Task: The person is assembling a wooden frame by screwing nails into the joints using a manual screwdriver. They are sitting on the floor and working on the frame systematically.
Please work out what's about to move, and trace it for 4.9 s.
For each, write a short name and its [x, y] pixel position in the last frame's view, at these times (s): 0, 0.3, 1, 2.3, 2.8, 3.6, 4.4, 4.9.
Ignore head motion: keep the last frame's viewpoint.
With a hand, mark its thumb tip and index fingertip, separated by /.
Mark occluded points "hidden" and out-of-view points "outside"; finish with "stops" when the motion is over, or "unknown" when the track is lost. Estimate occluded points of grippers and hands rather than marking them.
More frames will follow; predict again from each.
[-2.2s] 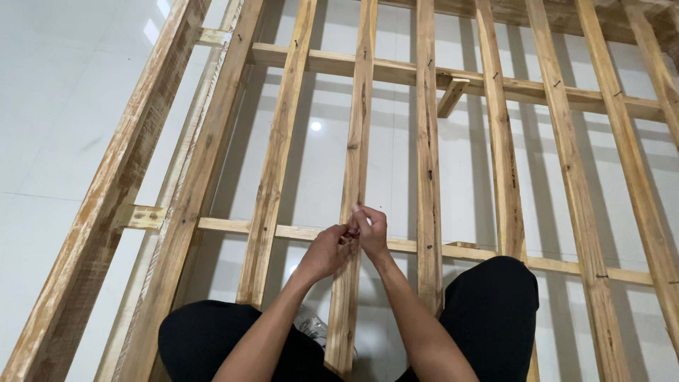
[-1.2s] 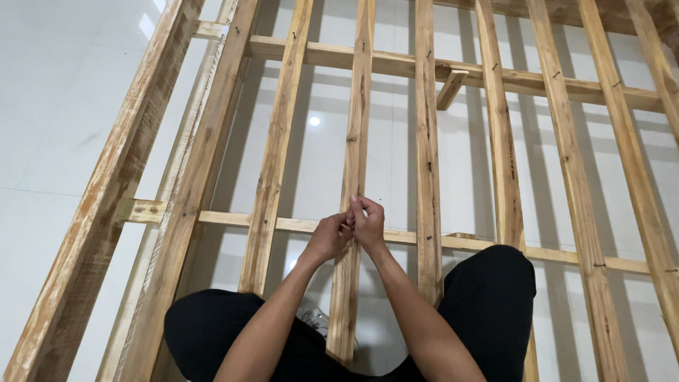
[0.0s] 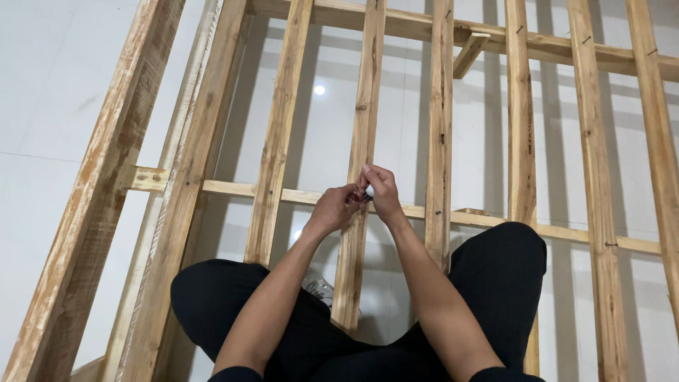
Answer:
left hand: [363, 207]/[361, 201] [362, 207]/[359, 202] [363, 205]/[365, 193] [363, 205]/[365, 190] [364, 201]/[370, 186] [371, 197]/[369, 184] [362, 202]/[361, 189] [363, 200]/[362, 184]
right hand: [364, 163]/[362, 184] [350, 170]/[358, 192] [373, 160]/[360, 179] [353, 195]/[365, 181] [356, 192]/[366, 179] [369, 164]/[363, 174] [352, 162]/[350, 177] [358, 192]/[369, 186]

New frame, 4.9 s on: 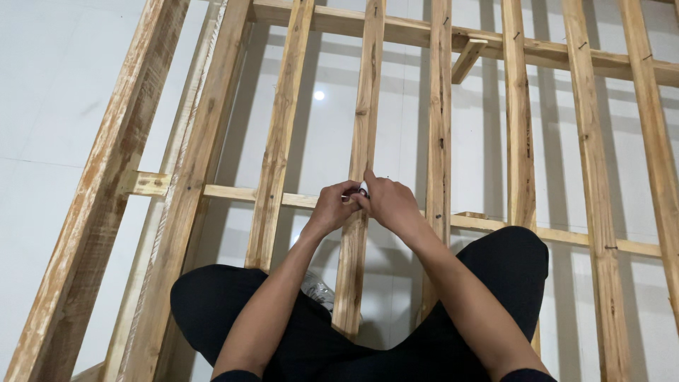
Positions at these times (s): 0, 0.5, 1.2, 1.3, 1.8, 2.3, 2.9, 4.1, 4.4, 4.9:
left hand: [364, 204]/[363, 188] [365, 206]/[363, 188] [364, 206]/[365, 189] [366, 205]/[367, 186] [366, 209]/[365, 188] [348, 202]/[350, 181] [329, 206]/[333, 190] stops
right hand: [359, 196]/[370, 190] [367, 203]/[361, 190] [362, 196]/[368, 184] [365, 197]/[367, 181] [363, 202]/[355, 183] [365, 199]/[364, 183] [361, 197]/[355, 179] [362, 189]/[374, 174] [363, 190]/[364, 173] [364, 191]/[368, 179]

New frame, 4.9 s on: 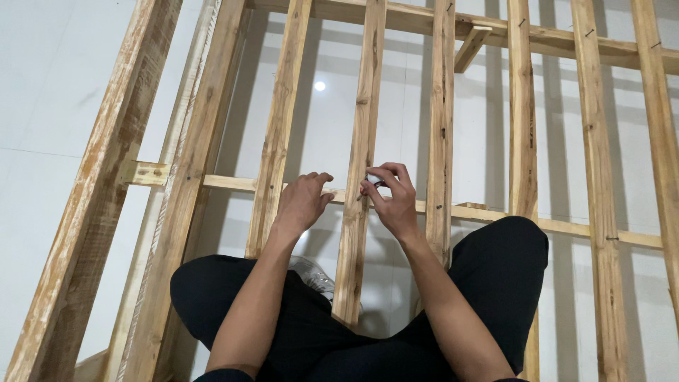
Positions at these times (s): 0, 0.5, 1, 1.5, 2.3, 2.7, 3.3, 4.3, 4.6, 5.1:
left hand: [328, 196]/[330, 182] [329, 197]/[330, 181] [329, 197]/[330, 181] [328, 197]/[331, 181] [331, 201]/[334, 185] [332, 198]/[333, 183] [334, 200]/[338, 184] [349, 206]/[354, 190] [349, 204]/[352, 190] [353, 196]/[354, 188]
right hand: [364, 181]/[368, 170] [364, 180]/[365, 165] [362, 182]/[361, 167] [356, 185]/[359, 167] [358, 183]/[358, 171] [362, 178]/[367, 164] [364, 181]/[361, 166] [357, 183]/[362, 177] [356, 187]/[354, 172] [352, 195]/[358, 168]

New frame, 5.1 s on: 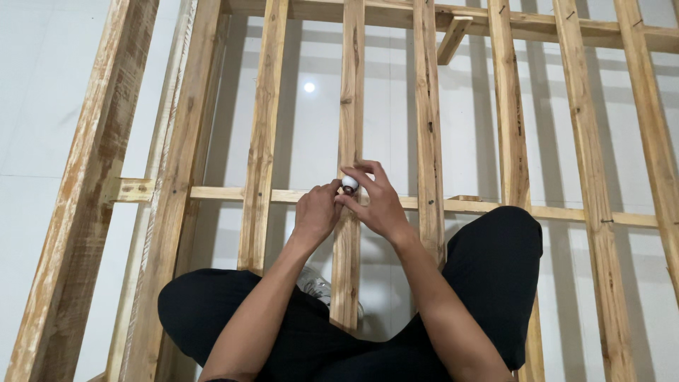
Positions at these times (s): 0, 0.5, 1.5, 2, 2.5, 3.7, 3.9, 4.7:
red and black screwdriver with white cap: [348, 186] [350, 177] [361, 175] [297, 170] [273, 169] [221, 177] [227, 179] [233, 179]
left hand: [341, 198]/[341, 190] [323, 210]/[322, 197] [328, 238]/[323, 219] [254, 224]/[248, 204] [204, 234]/[191, 216] [186, 224]/[176, 209] [185, 219]/[174, 205] [191, 212]/[179, 197]
right hand: [338, 197]/[343, 169] [346, 183]/[342, 164] [360, 183]/[362, 152] [296, 175]/[309, 143] [271, 175]/[276, 145] [212, 182]/[216, 174] [199, 170]/[221, 182] [210, 172]/[229, 191]

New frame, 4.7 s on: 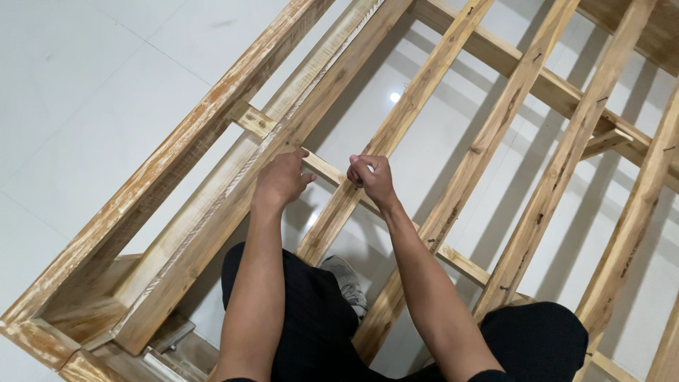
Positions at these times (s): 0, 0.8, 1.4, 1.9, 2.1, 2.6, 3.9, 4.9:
right hand: [350, 154]/[355, 180] [390, 143]/[373, 174] [380, 143]/[364, 164] [360, 149]/[349, 185] [352, 152]/[352, 188] [359, 157]/[361, 158] [355, 151]/[360, 161] [349, 153]/[361, 179]

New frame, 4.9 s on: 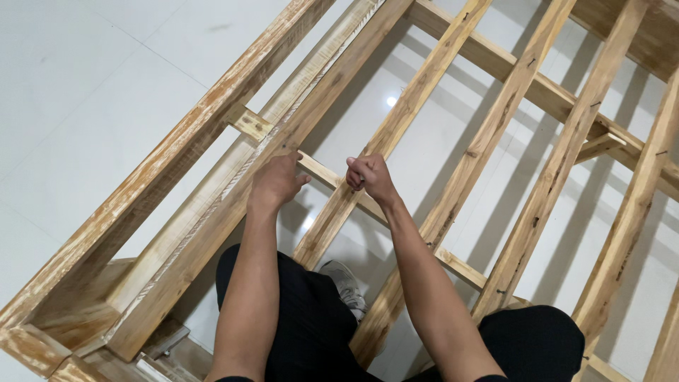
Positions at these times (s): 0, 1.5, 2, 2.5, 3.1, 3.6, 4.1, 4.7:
left hand: [305, 179]/[300, 160] [369, 181]/[353, 177] [359, 188]/[356, 170] [363, 183]/[358, 174] [364, 166]/[356, 164] [381, 163]/[369, 189] [372, 164]/[367, 185] [385, 181]/[374, 184]
right hand: [346, 157]/[357, 183] [411, 306]/[409, 296] [409, 308]/[407, 299] [390, 292]/[393, 284] [370, 278]/[380, 286] stops

